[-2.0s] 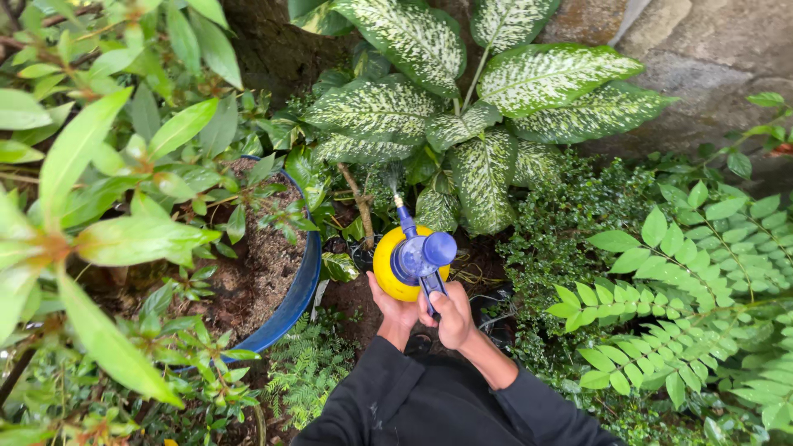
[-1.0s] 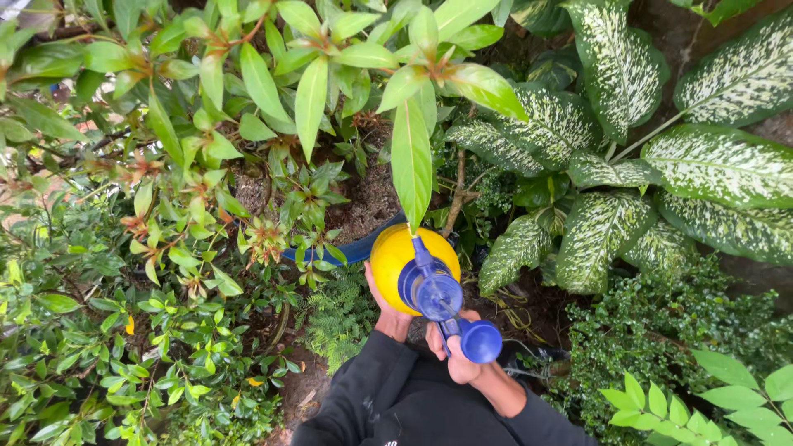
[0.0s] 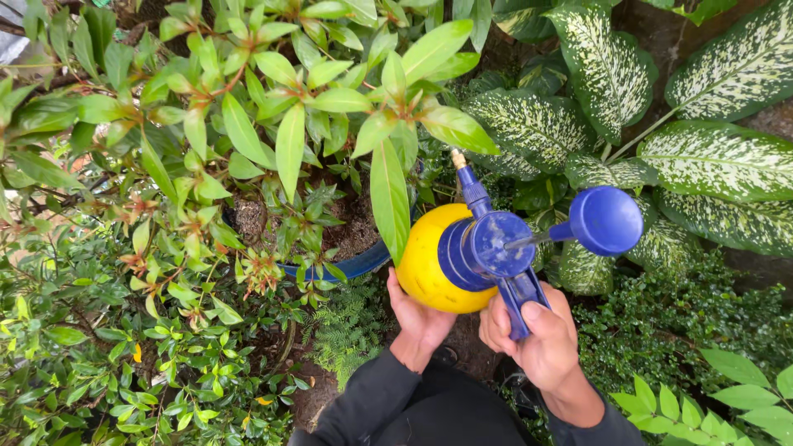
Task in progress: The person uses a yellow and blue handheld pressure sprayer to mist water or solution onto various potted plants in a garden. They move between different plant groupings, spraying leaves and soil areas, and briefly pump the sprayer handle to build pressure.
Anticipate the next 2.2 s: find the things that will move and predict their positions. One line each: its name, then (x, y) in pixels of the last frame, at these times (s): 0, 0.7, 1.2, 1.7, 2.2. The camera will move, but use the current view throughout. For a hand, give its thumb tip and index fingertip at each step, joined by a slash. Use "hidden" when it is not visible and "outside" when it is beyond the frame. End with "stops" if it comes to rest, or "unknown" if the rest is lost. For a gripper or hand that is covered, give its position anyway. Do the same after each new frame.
yellow and blue pressure sprayer: (475, 255) (498, 247) (507, 198) (513, 199) (516, 221)
left hand: (391, 267)/(434, 243) (419, 248)/(463, 230) (429, 212)/(470, 191) (431, 213)/(477, 192) (431, 207)/(476, 186)
right hand: (535, 305)/(508, 328) (588, 302)/(547, 328) (594, 241)/(555, 269) (600, 249)/(560, 278) (606, 289)/(563, 309)

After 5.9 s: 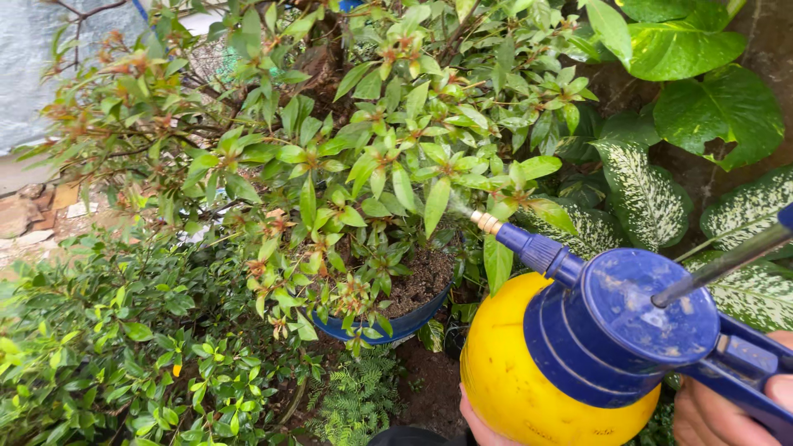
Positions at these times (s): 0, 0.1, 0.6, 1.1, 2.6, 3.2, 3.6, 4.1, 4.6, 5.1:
yellow and blue pressure sprayer: (590, 344) (584, 340) (581, 333) (610, 364) outside outside outside outside outside outside
right hand: (791, 390)/outside (769, 372)/outside (765, 351)/(762, 433) outside outside outside outside outside outside outside

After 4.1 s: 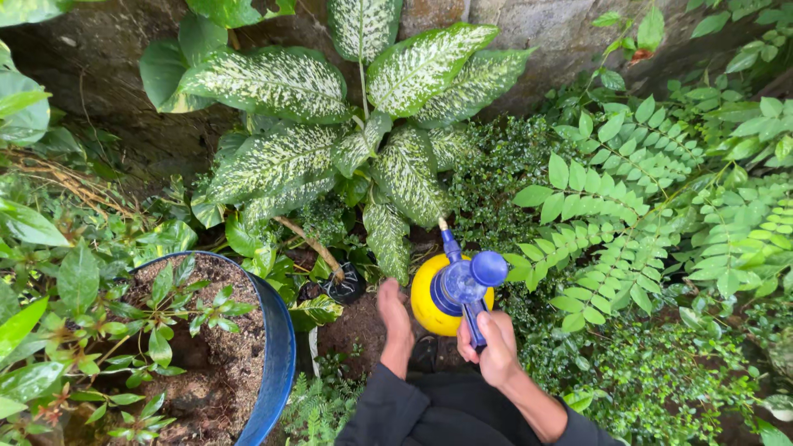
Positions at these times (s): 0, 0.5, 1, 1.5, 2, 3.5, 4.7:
yellow and blue pressure sprayer: (454, 291) (451, 323) (440, 296) (420, 311) (436, 301) (438, 323) (441, 344)
left hand: (392, 276)/(397, 271) (501, 256)/(479, 286) (467, 323)/(442, 350) (475, 256)/(444, 289) (442, 245)/(430, 280) (464, 258)/(434, 294) (469, 288)/(433, 322)
right hand: (485, 317)/(467, 344) (470, 320)/(459, 352) (457, 338)/(443, 349) (458, 316)/(444, 347) (459, 306)/(443, 338) (451, 319)/(434, 351) (453, 327)/(431, 349)

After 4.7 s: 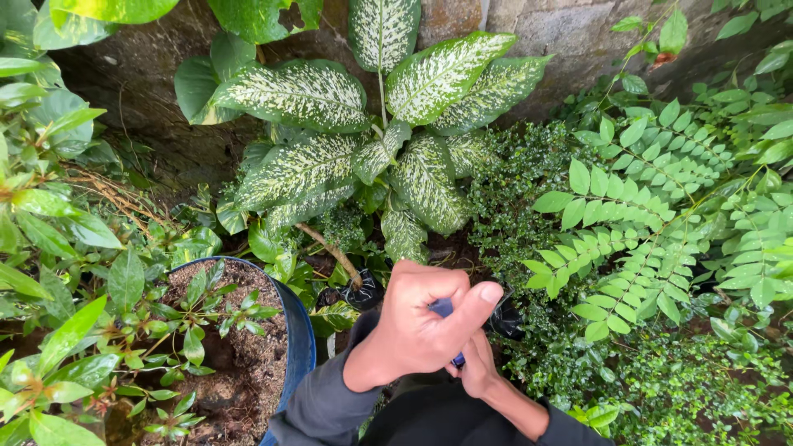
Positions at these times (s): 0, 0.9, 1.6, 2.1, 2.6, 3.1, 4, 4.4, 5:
yellow and blue pressure sprayer: (456, 349) (451, 340) (458, 345) (451, 345) (454, 356) (457, 350) (463, 338) (452, 330) (469, 327)
left hand: (484, 294)/(448, 328) (467, 274)/(442, 311) (468, 286)/(453, 316) (471, 279)/(457, 309) (493, 280)/(459, 314) (477, 290)/(461, 315) (477, 279)/(463, 308) (484, 278)/(463, 311) (475, 296)/(460, 326)
right hand: (469, 332)/(446, 354) (467, 331)/(452, 364) (474, 339)/(458, 370) (475, 334)/(457, 367) (476, 344)/(457, 370) (483, 340)/(465, 367) (483, 337)/(465, 365) (485, 333)/(465, 357) (478, 345)/(463, 363)

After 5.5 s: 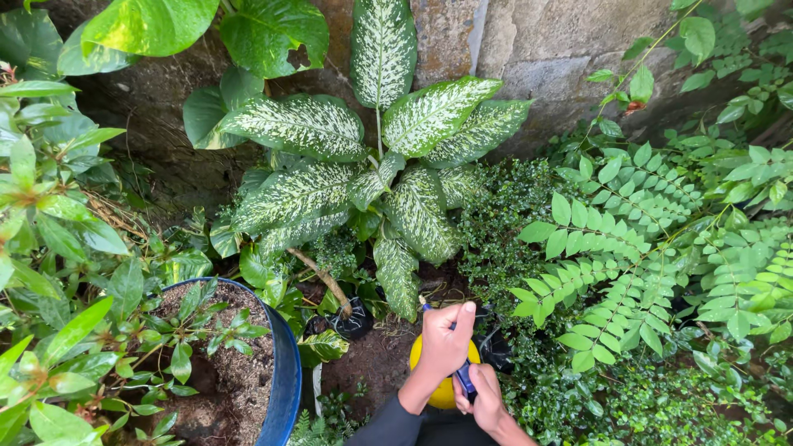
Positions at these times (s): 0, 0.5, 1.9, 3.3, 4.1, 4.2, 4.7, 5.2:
yellow and blue pressure sprayer: (451, 373) (439, 356) (463, 352) (462, 359) (458, 369) (457, 362) (457, 344) (463, 350)
left hand: (472, 303)/(461, 331) (493, 314)/(463, 350) (517, 297)/(483, 338) (520, 296)/(484, 332) (504, 316)/(484, 338) (500, 315)/(480, 338) (529, 298)/(495, 337) (496, 303)/(475, 328)
right hand: (477, 367)/(461, 394) (477, 372)/(452, 383) (482, 362)/(458, 378) (487, 369)/(459, 383) (495, 368)/(471, 392) (497, 369)/(470, 394) (493, 371)/(463, 373) (494, 371)/(465, 385)

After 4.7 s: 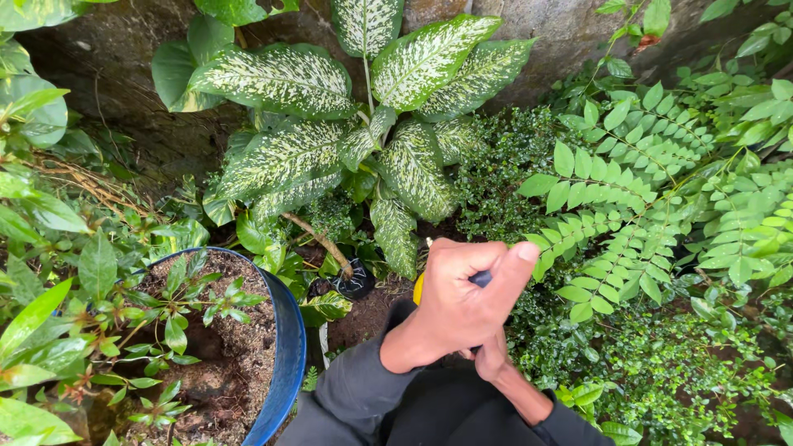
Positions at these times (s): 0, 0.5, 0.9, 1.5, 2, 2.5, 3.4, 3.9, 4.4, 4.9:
yellow and blue pressure sprayer: (449, 304) (455, 308) (452, 307) (453, 317) (453, 312) (443, 305) (445, 290) (456, 310) (461, 304) (454, 287)
left hand: (522, 255)/(486, 297) (489, 260)/(467, 287) (493, 258)/(470, 290) (496, 258)/(469, 292) (494, 263)/(478, 287) (514, 253)/(476, 288) (511, 247)/(486, 281) (497, 232)/(475, 267) (503, 244)/(481, 266) (519, 203)/(490, 246)
right hand: (487, 326)/(457, 329) (488, 326)/(460, 340) (494, 323)/(462, 339) (483, 333)/(457, 349) (499, 322)/(467, 345) (480, 318)/(451, 333) (487, 313)/(459, 328) (493, 309)/(465, 333) (508, 295)/(474, 324) (499, 289)/(468, 318)

